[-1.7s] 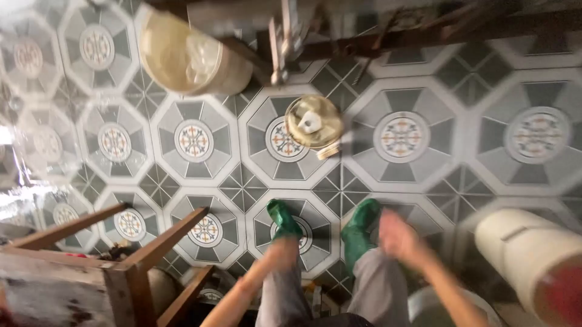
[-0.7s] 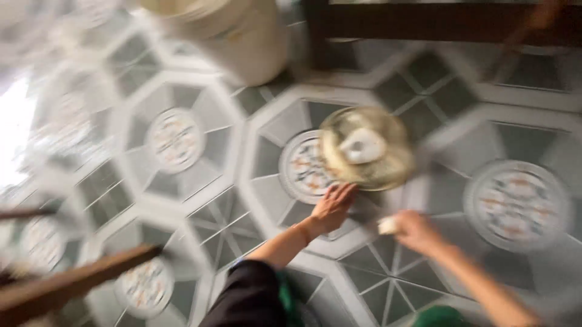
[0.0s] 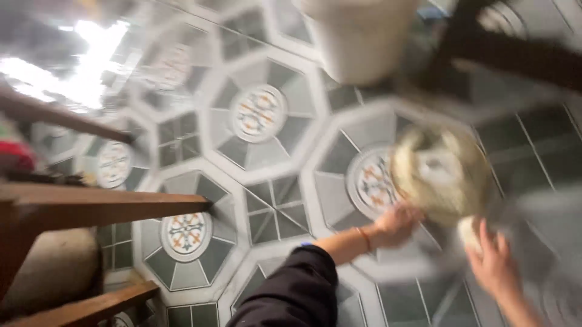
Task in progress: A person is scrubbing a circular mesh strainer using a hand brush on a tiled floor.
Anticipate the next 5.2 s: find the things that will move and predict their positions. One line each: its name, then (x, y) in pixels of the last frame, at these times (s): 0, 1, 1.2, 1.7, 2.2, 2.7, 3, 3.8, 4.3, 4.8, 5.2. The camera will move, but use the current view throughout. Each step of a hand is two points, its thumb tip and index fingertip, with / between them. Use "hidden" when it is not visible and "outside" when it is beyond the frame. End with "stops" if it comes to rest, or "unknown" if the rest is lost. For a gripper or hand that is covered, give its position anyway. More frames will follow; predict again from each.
round mesh strainer: (440, 173) (429, 155) (430, 150) (433, 151) (434, 149) (433, 151) (429, 155) (426, 155) (421, 155) (428, 153) (427, 153)
small cream hand brush: (471, 234) (430, 209) (455, 174) (437, 197) (483, 180) (441, 207) (486, 181) (429, 189) (473, 184) (464, 187) (466, 176)
left hand: (409, 226)/(423, 216) (402, 232)/(415, 213) (401, 225)/(416, 210) (399, 220)/(416, 209) (404, 222)/(419, 207) (405, 229)/(417, 211) (413, 247)/(431, 218) (394, 233)/(411, 216) (392, 229)/(410, 218) (397, 225)/(415, 212) (393, 232)/(411, 213)
right hand: (467, 250)/(482, 222) (424, 221)/(424, 204) (439, 193)/(444, 174) (426, 210)/(431, 192) (469, 191)/(477, 171) (425, 210)/(436, 196) (467, 195)/(479, 175) (416, 198)/(423, 178) (460, 193)/(469, 177) (446, 196)/(466, 183) (452, 191)/(462, 166)

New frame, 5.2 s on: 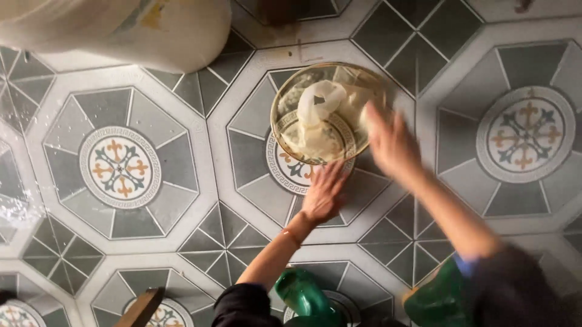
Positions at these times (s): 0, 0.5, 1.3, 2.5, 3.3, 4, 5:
round mesh strainer: (328, 113) (326, 117) (321, 116) (331, 110) (317, 113) (322, 111) (317, 111)
small cream hand brush: (376, 114) (337, 147) (379, 104) (340, 119) (370, 102) (331, 148) (375, 99)
left hand: (344, 196)/(349, 171) (337, 200)/(337, 174) (334, 195)/(336, 176) (339, 198)/(341, 173) (346, 195)/(342, 174) (332, 197)/(331, 176) (332, 198)/(332, 174)
right hand: (372, 133)/(367, 105) (331, 160)/(322, 144) (370, 117)/(368, 96) (334, 134)/(328, 119) (365, 118)/(361, 93) (328, 163)/(320, 144) (365, 113)/(364, 88)

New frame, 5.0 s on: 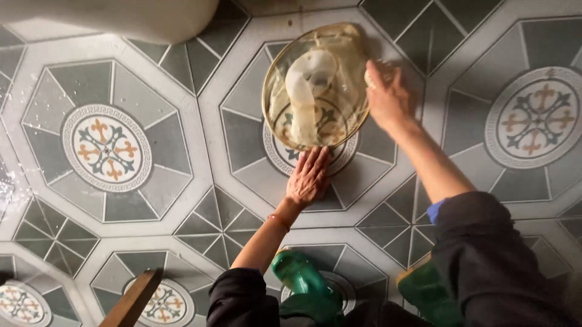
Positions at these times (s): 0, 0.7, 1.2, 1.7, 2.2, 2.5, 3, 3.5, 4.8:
round mesh strainer: (317, 87) (291, 95) (313, 116) (313, 116) (302, 110) (303, 109) (295, 111) (299, 108) (293, 106)
small cream hand brush: (380, 75) (359, 91) (336, 129) (322, 97) (317, 95) (313, 126) (342, 91) (353, 95) (293, 158)
left hand: (331, 180)/(331, 156) (330, 179)/(330, 157) (341, 202)/(344, 180) (340, 203)/(347, 178) (316, 193)/(309, 172) (317, 191)/(310, 172) (316, 191)/(312, 173) (318, 190)/(312, 169) (304, 193)/(307, 174)
right hand: (369, 90)/(369, 63) (352, 104)/(346, 85) (326, 146)/(318, 128) (315, 114)/(307, 94) (312, 116)/(303, 92) (307, 144)/(294, 127) (337, 110)/(328, 85) (346, 113)/(344, 87) (282, 168)/(288, 146)

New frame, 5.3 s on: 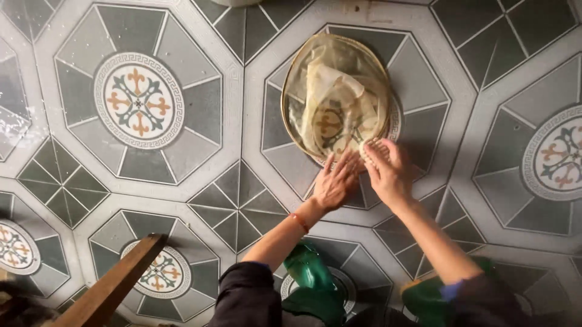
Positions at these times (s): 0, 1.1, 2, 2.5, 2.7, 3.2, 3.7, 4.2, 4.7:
round mesh strainer: (336, 100) (339, 102) (337, 102) (348, 102) (351, 100) (348, 103) (341, 93) (335, 100) (328, 99)
small cream hand brush: (375, 152) (392, 128) (384, 65) (388, 101) (378, 111) (359, 131) (361, 94) (349, 87) (333, 93)
left hand: (352, 180)/(362, 163) (352, 151)/(359, 138) (362, 182)/(374, 163) (358, 181)/(366, 161) (350, 180)/(358, 161) (343, 190)/(349, 172) (348, 179)/(353, 161) (344, 188)/(349, 171) (341, 187)/(346, 168)
right hand: (366, 162)/(364, 149) (383, 140)/(383, 125) (374, 81)/(371, 63) (384, 115)/(381, 96) (385, 73)/(379, 55) (353, 138)/(357, 129) (360, 96)/(358, 95) (347, 100)/(341, 91) (332, 103)/(324, 96)

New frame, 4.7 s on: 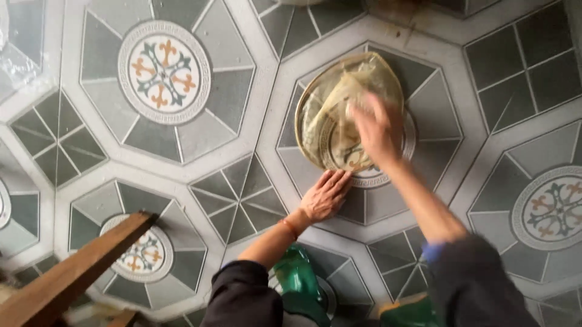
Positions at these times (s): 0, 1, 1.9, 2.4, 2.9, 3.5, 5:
round mesh strainer: (349, 113) (346, 115) (344, 122) (342, 125) (343, 124) (342, 120) (338, 117)
small cream hand brush: (360, 107) (369, 163) (385, 154) (368, 124) (363, 111) (340, 109) (359, 107)
left hand: (345, 199)/(355, 181) (345, 201)/(354, 184) (335, 156)/(340, 130) (364, 204)/(372, 179) (365, 203)/(374, 182) (335, 203)/(340, 182) (339, 203)/(344, 181)
right hand: (357, 117)/(351, 109) (353, 166)/(364, 152) (376, 163)/(379, 148) (363, 136)/(356, 133) (352, 111)/(349, 108) (332, 116)/(330, 110) (349, 113)/(354, 103)

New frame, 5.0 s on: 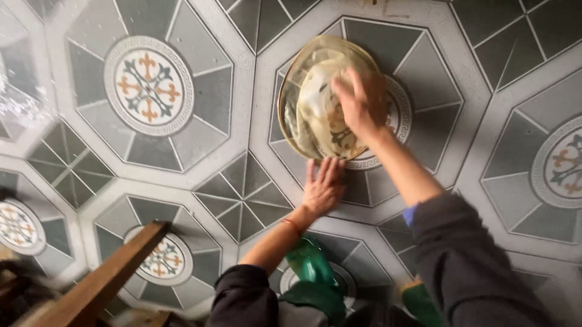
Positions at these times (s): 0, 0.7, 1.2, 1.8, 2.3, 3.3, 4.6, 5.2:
round mesh strainer: (329, 98) (333, 102) (336, 99) (337, 103) (334, 103) (329, 112) (324, 107) (314, 110)
small cream hand brush: (346, 84) (363, 105) (370, 94) (369, 153) (354, 138) (387, 120) (365, 85) (339, 148)
left hand: (344, 186)/(344, 163) (339, 184)/(347, 167) (356, 185)/(367, 165) (353, 185)/(362, 169) (330, 183)/(335, 166) (362, 189)/(368, 167) (341, 191)/(345, 170) (336, 191)/(337, 170)
right hand: (336, 92)/(340, 81) (357, 116)/(352, 104) (371, 108)/(370, 89) (359, 162)/(359, 154) (352, 146)/(348, 137) (379, 130)/(376, 121) (358, 96)/(354, 83) (331, 155)/(323, 150)

